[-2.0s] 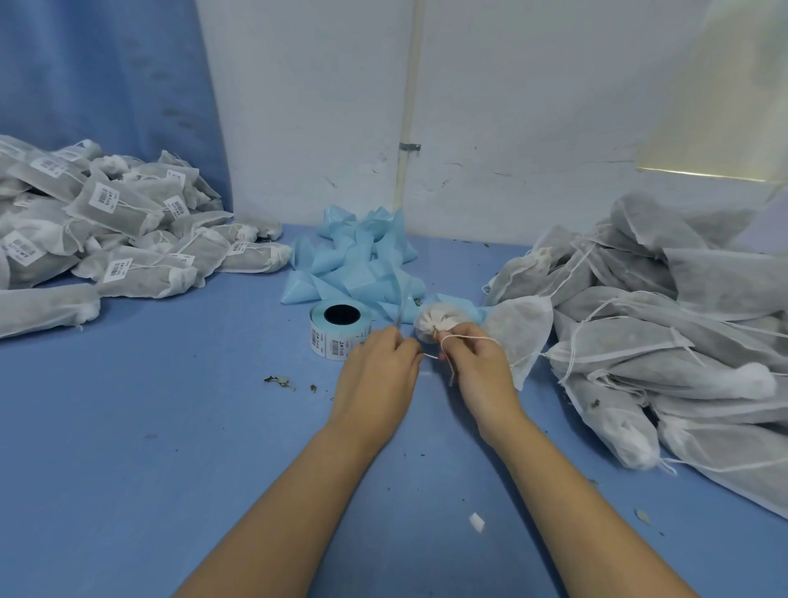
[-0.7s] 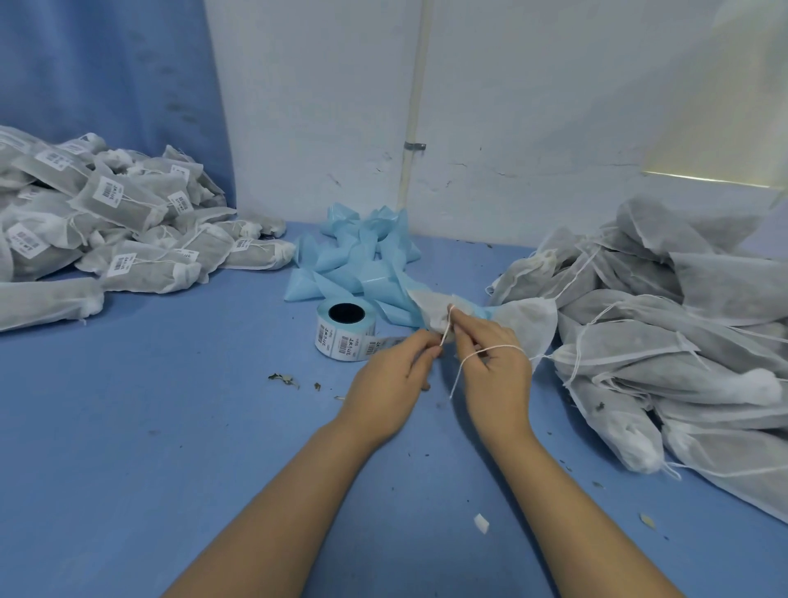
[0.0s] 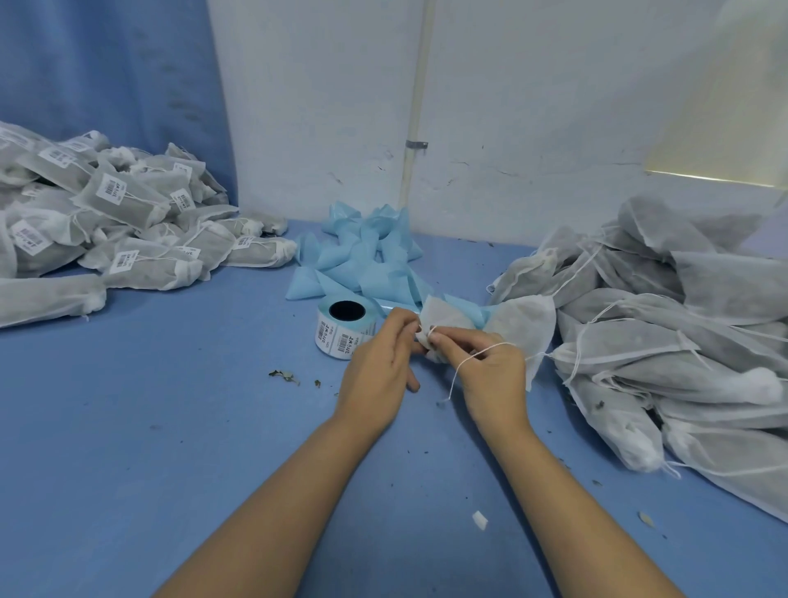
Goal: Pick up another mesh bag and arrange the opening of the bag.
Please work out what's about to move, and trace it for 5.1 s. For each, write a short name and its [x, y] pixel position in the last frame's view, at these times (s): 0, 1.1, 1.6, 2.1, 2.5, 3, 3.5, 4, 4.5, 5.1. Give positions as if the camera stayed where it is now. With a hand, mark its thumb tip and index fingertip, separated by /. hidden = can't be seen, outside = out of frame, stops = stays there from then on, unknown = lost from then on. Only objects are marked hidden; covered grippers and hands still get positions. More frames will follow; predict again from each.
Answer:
white mesh drawstring bag: [443, 321] [441, 325] [440, 318] [441, 316] [441, 316] [439, 317] [432, 323] [436, 293] [421, 308] [414, 303]
left hand: [413, 322]/[429, 330] [410, 320]/[420, 331] [418, 330]/[431, 338] [426, 332]/[438, 338] [426, 329]/[440, 336] [432, 337]/[444, 343] [414, 355]/[423, 330] [418, 303]/[417, 271] [389, 306]/[390, 263] [418, 302]/[388, 276]
right hand: [432, 336]/[432, 328] [436, 336]/[437, 327] [420, 348]/[424, 348] [439, 336]/[430, 344] [452, 328]/[454, 333] [462, 325]/[462, 324] [472, 327]/[466, 332] [447, 323]/[468, 325] [434, 320]/[451, 326] [421, 338]/[424, 340]

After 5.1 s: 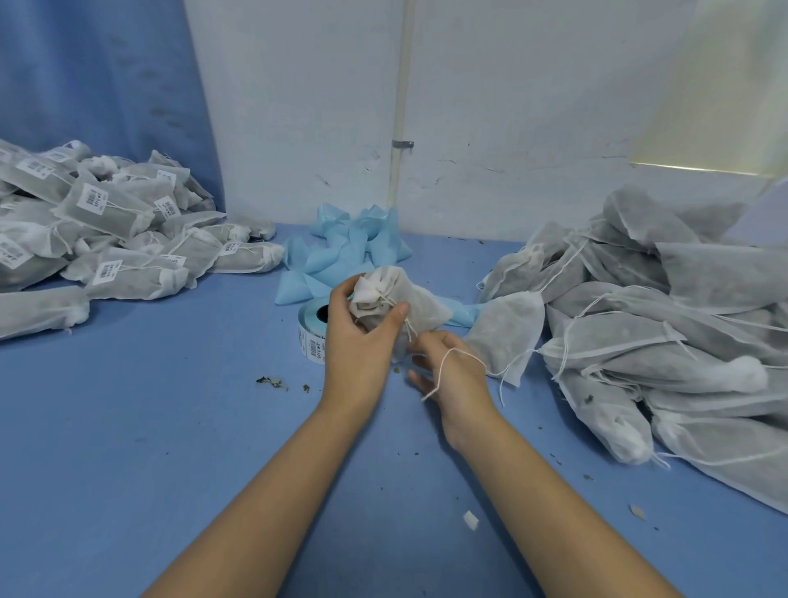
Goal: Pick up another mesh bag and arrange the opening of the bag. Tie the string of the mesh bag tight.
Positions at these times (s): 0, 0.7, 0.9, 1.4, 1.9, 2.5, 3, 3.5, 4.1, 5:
white mesh drawstring bag: [400, 303] [397, 302] [394, 303] [382, 300] [376, 340] [384, 354] [380, 357] [388, 364] [385, 360] [366, 316]
white barcode label: hidden hidden hidden hidden hidden hidden hidden hidden [429, 339] [427, 321]
left hand: [404, 303]/[373, 277] [410, 311]/[398, 296] [401, 307]/[396, 299] [395, 303]/[389, 300] [368, 339]/[366, 344] [376, 356]/[360, 360] [370, 363]/[362, 365] [378, 369]/[377, 366] [376, 364]/[372, 365] [376, 317]/[372, 297]
right hand: [409, 339]/[412, 340] [415, 329]/[410, 331] [420, 327]/[417, 327] [411, 332]/[403, 332] [420, 360]/[414, 333] [413, 349]/[404, 343] [443, 345]/[432, 312] [412, 348]/[405, 335] [438, 335]/[437, 333] [433, 334]/[434, 323]

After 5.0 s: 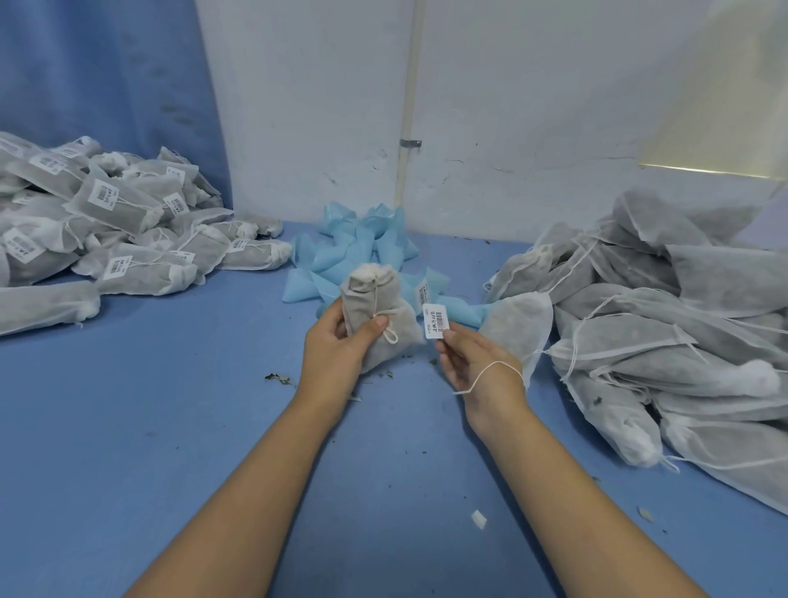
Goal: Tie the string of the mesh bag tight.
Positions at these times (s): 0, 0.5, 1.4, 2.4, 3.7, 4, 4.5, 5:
white mesh drawstring bag: [377, 314] [380, 286] [425, 281] [79, 262] stops
white mesh drawstring bag: [520, 328] [520, 328] [520, 328] [517, 320] [441, 329] [497, 322] [460, 325] [472, 322]
white barcode label: [435, 321] [413, 314] [428, 315] hidden hidden hidden hidden hidden
left hand: [384, 315]/[381, 296] [394, 297]/[379, 271] [426, 312]/[428, 306] [404, 305]/[408, 282] [425, 295]/[438, 317] [425, 345]/[434, 331] [424, 343]/[432, 348] [423, 365]/[446, 344]
right hand: [441, 333]/[442, 322] [411, 324]/[407, 324] [429, 314]/[435, 307] [484, 337]/[501, 296] [438, 339]/[447, 296] [473, 316]/[460, 320] [440, 329]/[427, 349] [443, 342]/[438, 338]

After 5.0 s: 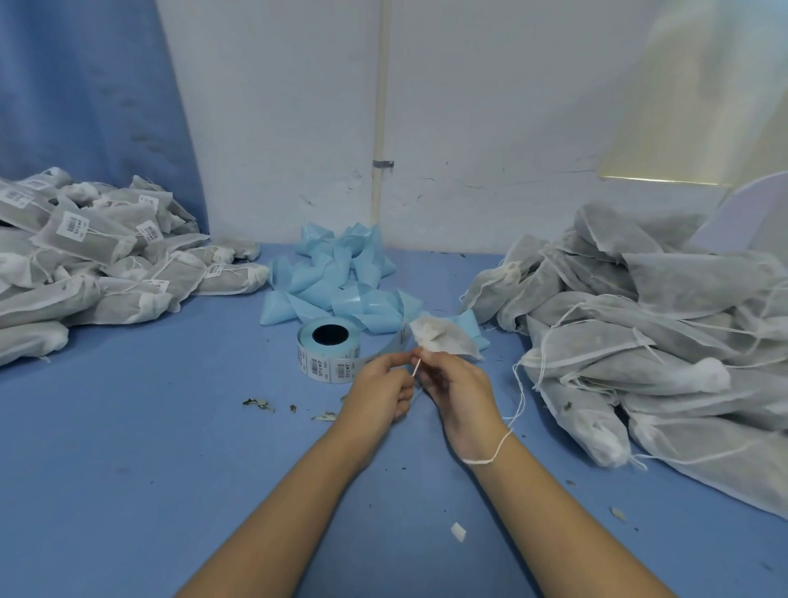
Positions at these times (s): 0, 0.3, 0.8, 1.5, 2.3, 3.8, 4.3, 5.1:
white mesh drawstring bag: [443, 337] [452, 333] [444, 338] [418, 339] [425, 356] [426, 358] [398, 336] [393, 330]
left hand: [401, 381]/[422, 359] [416, 378]/[432, 360] [405, 365]/[402, 373] [418, 367]/[424, 365] [402, 350]/[407, 358] [413, 372]/[421, 356] [372, 331]/[375, 328] [412, 336]/[387, 323]
right hand: [419, 357]/[414, 353] [435, 353]/[431, 350] [445, 357]/[448, 376] [430, 370]/[418, 340] [411, 369]/[408, 368] [461, 337]/[459, 338] [438, 351]/[456, 352] [421, 352]/[429, 356]

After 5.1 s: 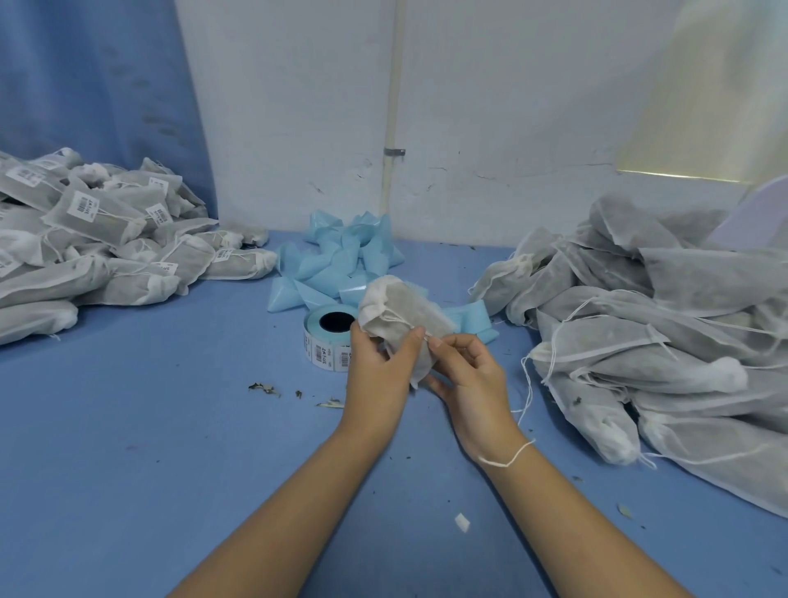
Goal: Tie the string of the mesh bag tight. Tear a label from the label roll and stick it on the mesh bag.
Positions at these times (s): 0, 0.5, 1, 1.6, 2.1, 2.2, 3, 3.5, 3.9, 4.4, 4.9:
white mesh drawstring bag: [401, 318] [391, 323] [397, 370] [402, 378] [400, 374] [400, 374] [393, 353] [386, 331] [383, 294] [391, 297] [436, 307]
white barcode label: hidden hidden hidden hidden hidden hidden [446, 331] [444, 331] [403, 336] [396, 344] [430, 338]
left hand: [420, 326]/[396, 312] [399, 319]/[392, 311] [375, 359]/[388, 361] [387, 372]/[372, 373] [388, 369]/[374, 373] [388, 368]/[380, 376] [378, 352]/[377, 293] [386, 333]/[385, 306] [388, 308]/[382, 291] [393, 306]/[390, 301] [430, 332]/[428, 319]
right hand: [429, 342]/[437, 346] [418, 347]/[424, 351] [439, 350]/[435, 353] [424, 353]/[426, 325] [430, 345]/[422, 336] [436, 340]/[426, 334] [461, 340]/[463, 328] [452, 334]/[453, 331] [404, 344]/[398, 342] [395, 342]/[391, 348] [430, 337]/[429, 321]

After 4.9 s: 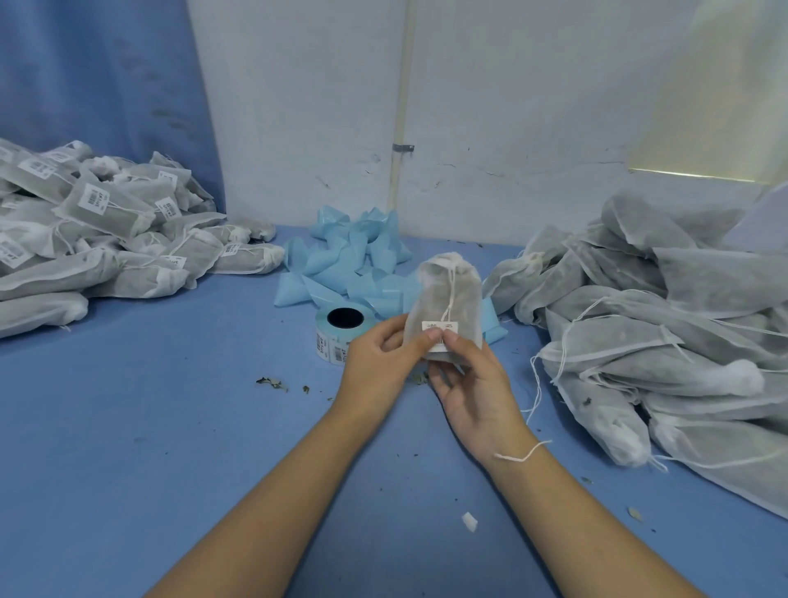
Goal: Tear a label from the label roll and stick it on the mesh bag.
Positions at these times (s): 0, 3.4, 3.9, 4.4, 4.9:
white mesh drawstring bag: [446, 305] [176, 234] stops
white mesh drawstring bag: [607, 340] [449, 319] [461, 323] [474, 318] [455, 328]
white barcode label: [440, 335] [155, 228] stops
left hand: [439, 330]/[437, 316] [432, 358]/[444, 325] [433, 373]/[458, 337] [438, 360]/[452, 356] [430, 350]/[427, 353]

